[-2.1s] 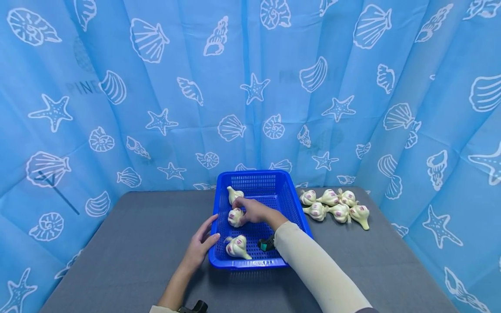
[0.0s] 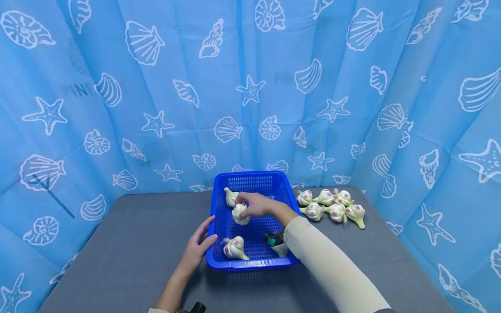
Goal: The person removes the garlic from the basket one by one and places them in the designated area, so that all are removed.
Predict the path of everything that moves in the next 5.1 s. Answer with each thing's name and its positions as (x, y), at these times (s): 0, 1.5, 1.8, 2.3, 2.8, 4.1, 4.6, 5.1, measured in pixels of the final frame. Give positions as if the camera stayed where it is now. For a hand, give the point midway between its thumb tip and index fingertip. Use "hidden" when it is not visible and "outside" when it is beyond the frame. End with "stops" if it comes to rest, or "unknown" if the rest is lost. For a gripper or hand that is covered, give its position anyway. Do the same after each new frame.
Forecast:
white garlic bulb with purple streaks: (241, 214) (284, 187) (294, 185) (300, 196) (309, 204) (317, 224) (318, 225) (320, 227)
right hand: (243, 213) (285, 186) (295, 184) (307, 193) (314, 201) (323, 222) (324, 221) (326, 210)

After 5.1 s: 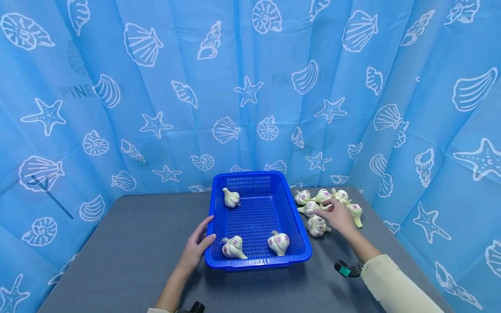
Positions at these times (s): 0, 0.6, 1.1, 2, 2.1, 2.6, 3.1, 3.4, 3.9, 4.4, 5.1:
right hand: (324, 209) (313, 194) (293, 184) (260, 180) (258, 180) (251, 183) (243, 189) (238, 193) (235, 196) (234, 198) (232, 202)

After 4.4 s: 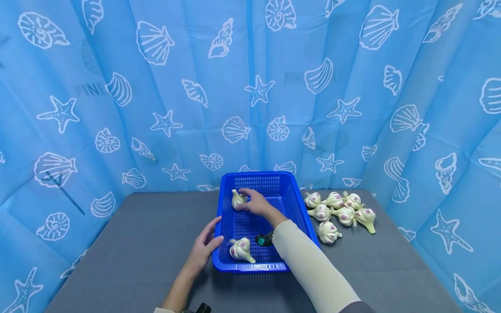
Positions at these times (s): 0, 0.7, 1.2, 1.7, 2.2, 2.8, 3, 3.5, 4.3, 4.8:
white garlic bulb with purple streaks: (239, 201) (238, 203) (237, 206) (237, 208) (240, 219) (250, 216) (254, 214) (269, 206) (288, 197) (309, 195)
right hand: (242, 199) (241, 203) (239, 209) (237, 212) (240, 221) (250, 217) (253, 215) (269, 206) (289, 196) (310, 191)

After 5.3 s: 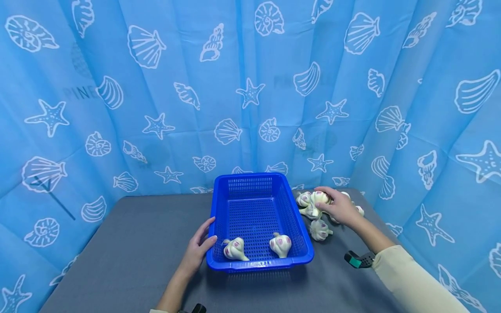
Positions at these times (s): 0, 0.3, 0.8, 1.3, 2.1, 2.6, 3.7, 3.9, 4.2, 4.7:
white garlic bulb with purple streaks: (319, 201) (329, 205) (341, 213) (348, 220) (349, 229) stops
right hand: (320, 196) (331, 201) (345, 212) (352, 219) (354, 227) (353, 226) (352, 212) (348, 205) (337, 197) (313, 186)

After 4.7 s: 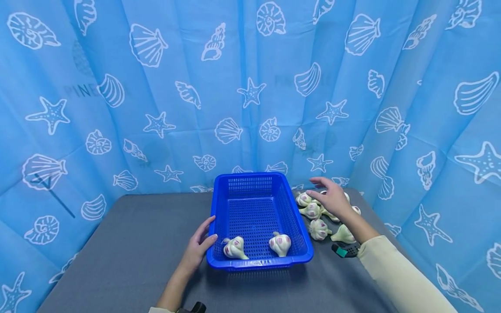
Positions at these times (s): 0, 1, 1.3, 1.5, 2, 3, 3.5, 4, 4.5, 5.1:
white garlic bulb with purple streaks: (279, 243) (279, 243) (279, 243) (279, 243) (279, 243) (271, 241) (271, 231) (285, 214) (304, 208) (325, 214)
right hand: (313, 186) (268, 201) (263, 213) (265, 223) (267, 242) (273, 241) (271, 228) (286, 209) (307, 202) (330, 207)

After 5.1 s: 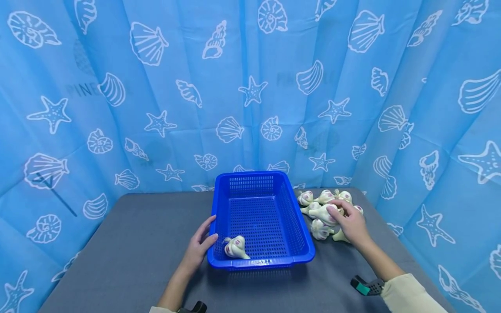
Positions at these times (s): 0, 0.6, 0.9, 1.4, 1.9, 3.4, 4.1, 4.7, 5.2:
white garlic bulb with purple streaks: (326, 214) (332, 236) (332, 244) (330, 245) (330, 245) (327, 247) (327, 247) hidden hidden
right hand: (332, 206) (336, 228) (333, 236) (331, 239) (333, 237) (302, 207) (278, 208) (263, 220) (250, 226)

